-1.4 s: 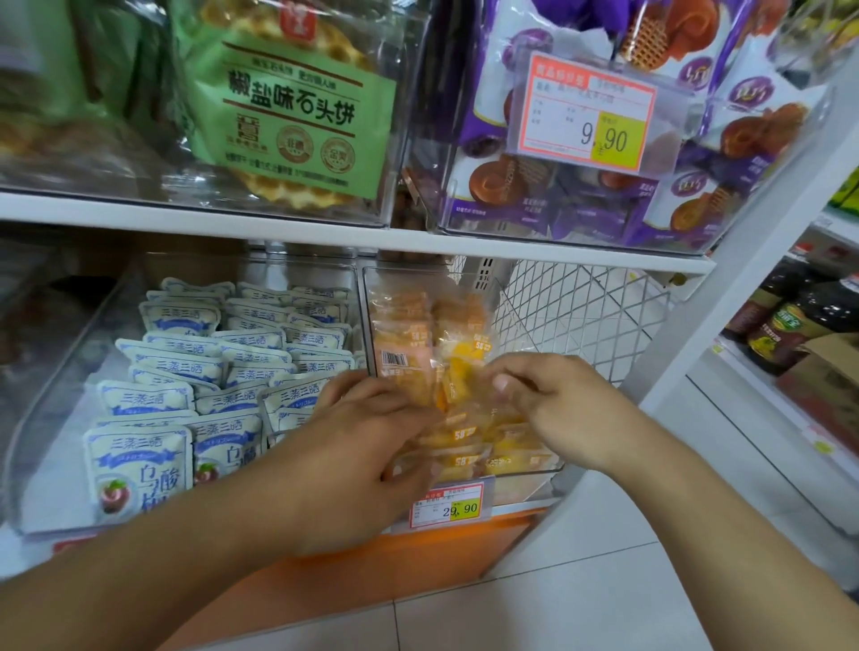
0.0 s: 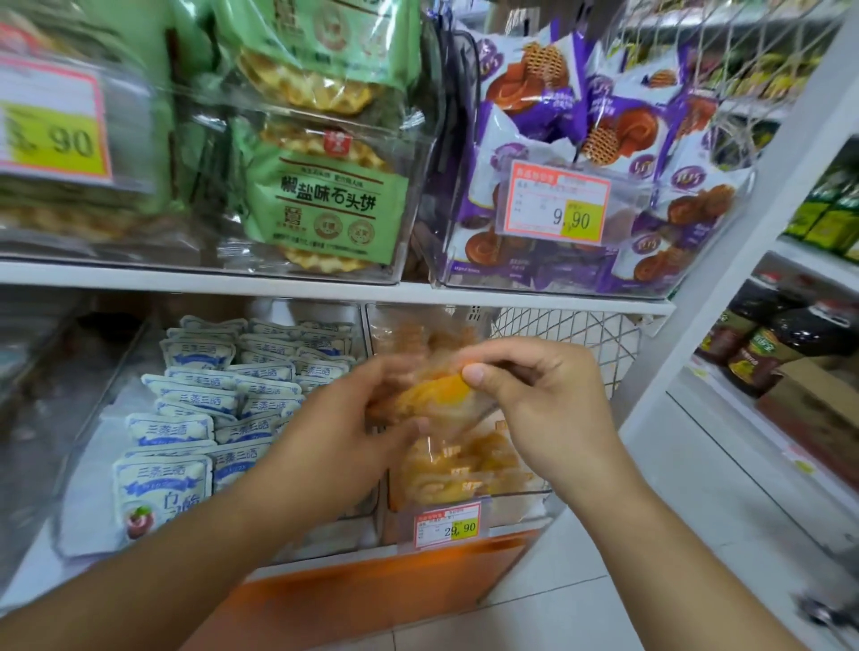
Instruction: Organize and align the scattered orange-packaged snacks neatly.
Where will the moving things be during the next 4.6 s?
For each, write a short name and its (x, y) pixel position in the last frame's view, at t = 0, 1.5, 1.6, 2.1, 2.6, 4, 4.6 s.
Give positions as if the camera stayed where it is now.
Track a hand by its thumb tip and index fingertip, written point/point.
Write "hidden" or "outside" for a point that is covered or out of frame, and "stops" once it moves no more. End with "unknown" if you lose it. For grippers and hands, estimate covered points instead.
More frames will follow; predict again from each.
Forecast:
orange snack packet: (450, 395) (475, 397) (442, 386) (478, 399) (500, 439) (506, 443) (499, 446)
orange snack packet: hidden (434, 386) (420, 373) (426, 383) (436, 391) (432, 433) (443, 447)
left hand: (430, 422)/(428, 361) (427, 407)/(433, 392) (425, 407)/(432, 390) (415, 409)/(434, 373) (413, 405)/(427, 394) (427, 424)/(429, 397) (436, 458)/(433, 425)
right hand: (469, 368)/(457, 359) (480, 378)/(503, 383) (472, 375)/(459, 379) (496, 395)/(513, 374) (525, 422)/(500, 421) (528, 426)/(514, 432) (519, 440)/(495, 429)

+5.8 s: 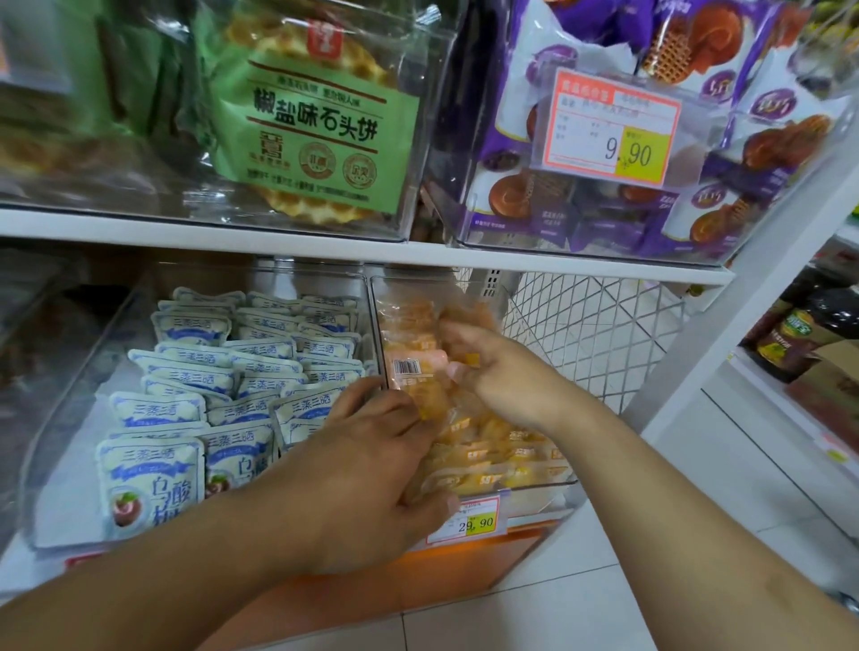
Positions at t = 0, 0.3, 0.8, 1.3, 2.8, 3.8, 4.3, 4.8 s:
orange snack packet with barcode: (416, 366) (436, 382) (448, 424) (477, 414) (449, 431) hidden hidden hidden
orange snack packet: hidden hidden hidden hidden (470, 367) (436, 390) (447, 384) (442, 384)
left hand: (468, 493)/(453, 417) (457, 473)/(460, 391) (427, 367)/(440, 402) (439, 419)/(452, 384) (457, 441)/(460, 417) (444, 448)/(458, 427) (447, 455)/(442, 350) (440, 458)/(455, 398)
right hand: (440, 367)/(435, 323) (446, 380)/(447, 382) (456, 460)/(444, 427) (503, 389)/(508, 372) (472, 428)/(445, 424) (443, 404)/(456, 397) (469, 396)/(459, 405) (433, 381)/(434, 345)

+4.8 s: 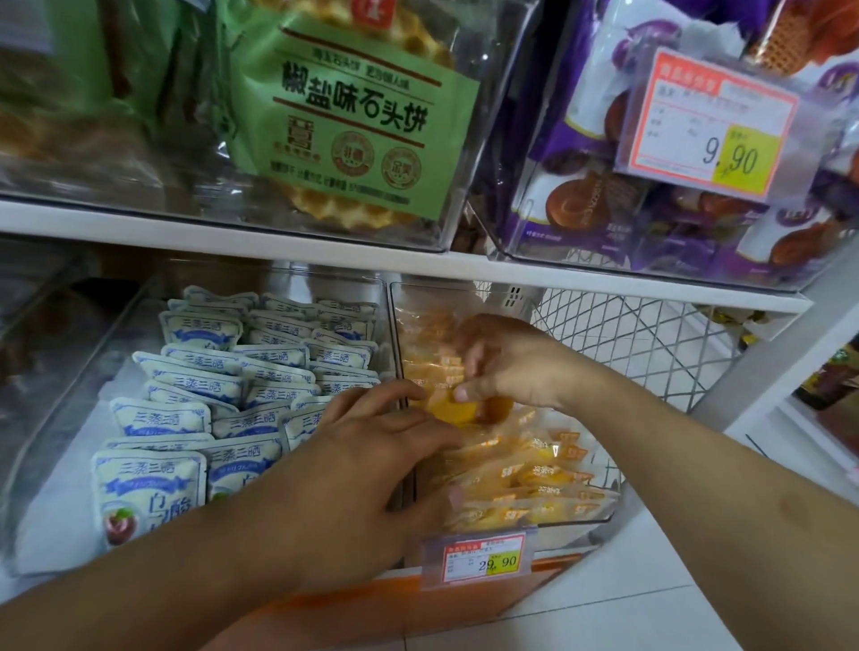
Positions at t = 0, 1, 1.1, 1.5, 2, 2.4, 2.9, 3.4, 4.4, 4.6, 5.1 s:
orange snack packet: (464, 404) (474, 425) (477, 431) (490, 448) hidden hidden hidden hidden hidden hidden hidden
orange snack packet: hidden (501, 381) (501, 381) (501, 381) (516, 386) (513, 390) (509, 393) (543, 392) (545, 399) (534, 397) (513, 401)
left hand: (468, 497)/(484, 426) (459, 469)/(457, 372) (463, 472)/(457, 377) (470, 475)/(469, 385) (511, 367)/(529, 345) (508, 391)/(515, 374) (511, 377)/(517, 354) (533, 450)/(548, 425) (516, 466)/(523, 431) (518, 468)/(516, 448) (517, 466)/(519, 440)
right hand: (454, 399)/(456, 360) (481, 389)/(490, 406) (489, 411)/(504, 438) (505, 450)/(493, 429) (531, 449)/(516, 444) (551, 457)/(538, 457) (556, 463)/(531, 452) (586, 469)/(524, 427) (596, 384)/(587, 397) (572, 376)/(556, 383) (564, 389)/(528, 385)

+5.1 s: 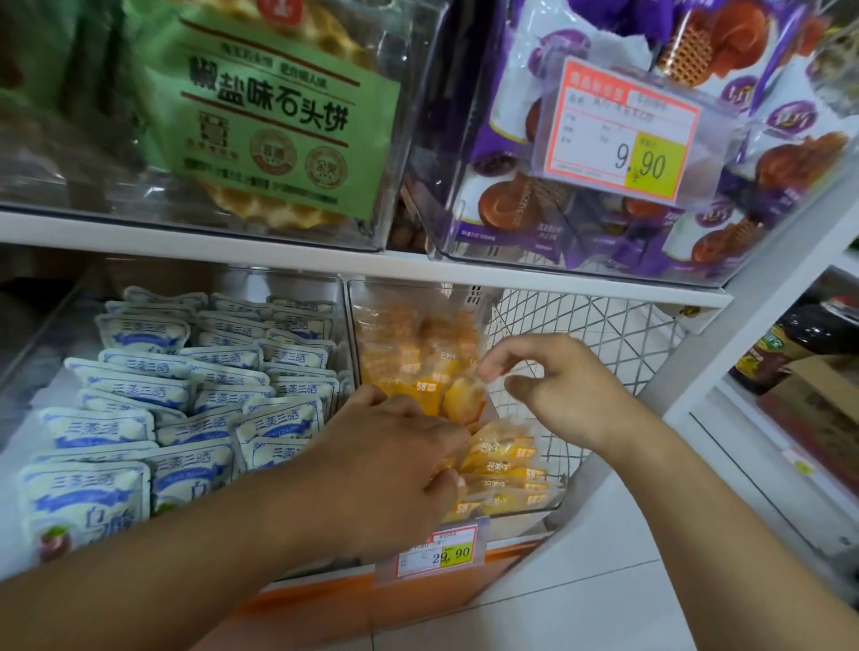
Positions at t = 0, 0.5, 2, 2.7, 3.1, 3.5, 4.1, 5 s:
orange snack packet: (464, 396) (471, 402) (481, 433) (462, 406) (481, 403) (473, 406) (478, 407) (488, 427)
left hand: (466, 460)/(471, 434) (461, 466)/(463, 452) (460, 448)/(472, 395) (465, 468)/(478, 452) (469, 463)/(528, 405) (469, 468)/(525, 408) (466, 465)/(529, 409) (463, 461)/(462, 411)
right hand: (516, 382)/(480, 380) (511, 409)/(492, 420) (529, 435)/(510, 439) (491, 404)/(472, 402) (492, 373)/(493, 381) (496, 415)/(482, 398) (478, 406)/(478, 384) (500, 414)/(487, 374)

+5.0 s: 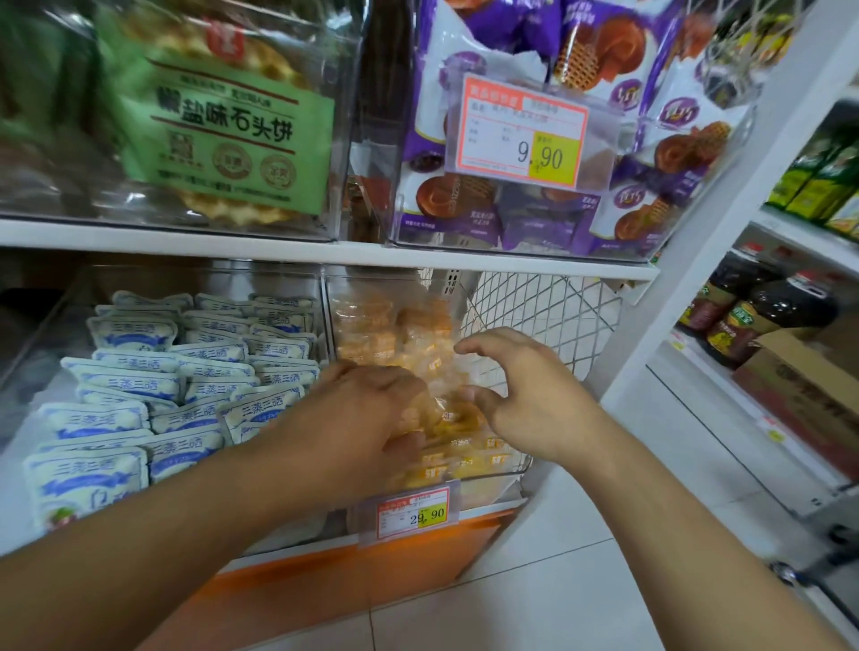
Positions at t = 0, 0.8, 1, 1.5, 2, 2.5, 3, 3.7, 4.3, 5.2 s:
orange snack packet: hidden hidden hidden hidden hidden (372, 368) (391, 337) (459, 380) (435, 404) (459, 394)
left hand: (430, 429)/(431, 387) (376, 435)/(373, 354) (377, 431)/(354, 329) (374, 422)/(345, 321) (367, 425)/(344, 322) (366, 424)/(342, 323) (367, 421)/(348, 321) (366, 422)/(359, 358) (365, 419)/(359, 356) (402, 375)/(423, 365)
right hand: (468, 388)/(454, 354) (442, 386)/(442, 383) (428, 363)/(413, 334) (405, 369)/(377, 344) (373, 371)/(360, 364) (376, 354)/(375, 367) (429, 313)/(412, 308) (499, 354)/(486, 361) (448, 393)/(443, 413) (464, 437)/(465, 380)

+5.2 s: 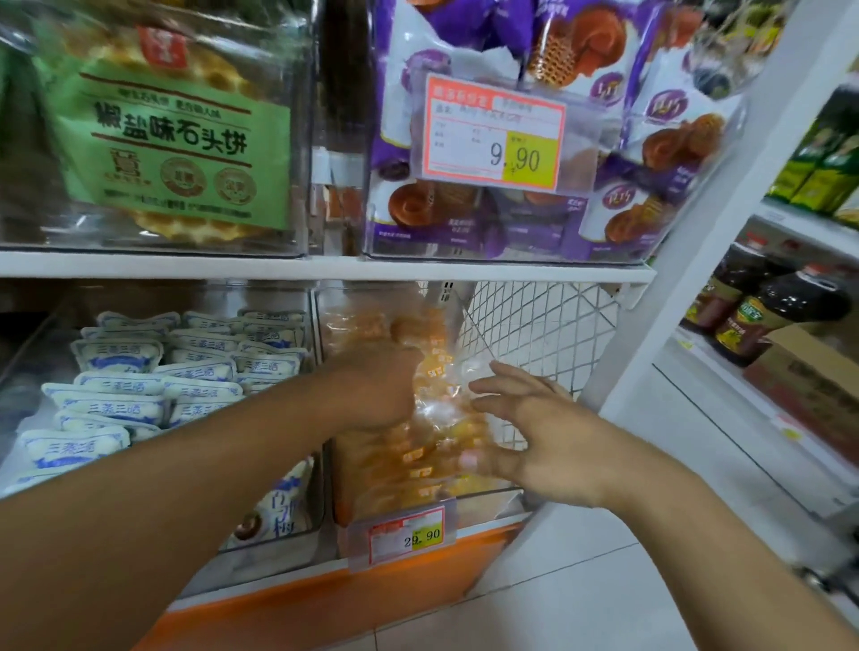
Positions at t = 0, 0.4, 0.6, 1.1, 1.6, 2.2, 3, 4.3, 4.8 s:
orange snack packet: hidden hidden hidden (460, 389) (463, 401) hidden hidden (446, 373) (433, 378)
left hand: (395, 389)/(417, 377) (423, 391)/(449, 395) (431, 401)/(459, 409) (449, 405)/(463, 409) (463, 432)/(476, 435) (447, 402)/(472, 396) (455, 391)/(471, 402) (439, 359)/(454, 361) (420, 345)/(434, 335)
right hand: (459, 453)/(460, 392) (489, 462)/(470, 396) (490, 468)/(483, 383) (480, 471)/(467, 401) (481, 476)/(479, 427) (480, 464)/(475, 386) (478, 468)/(476, 373) (478, 461)/(455, 376) (477, 464)/(446, 395)

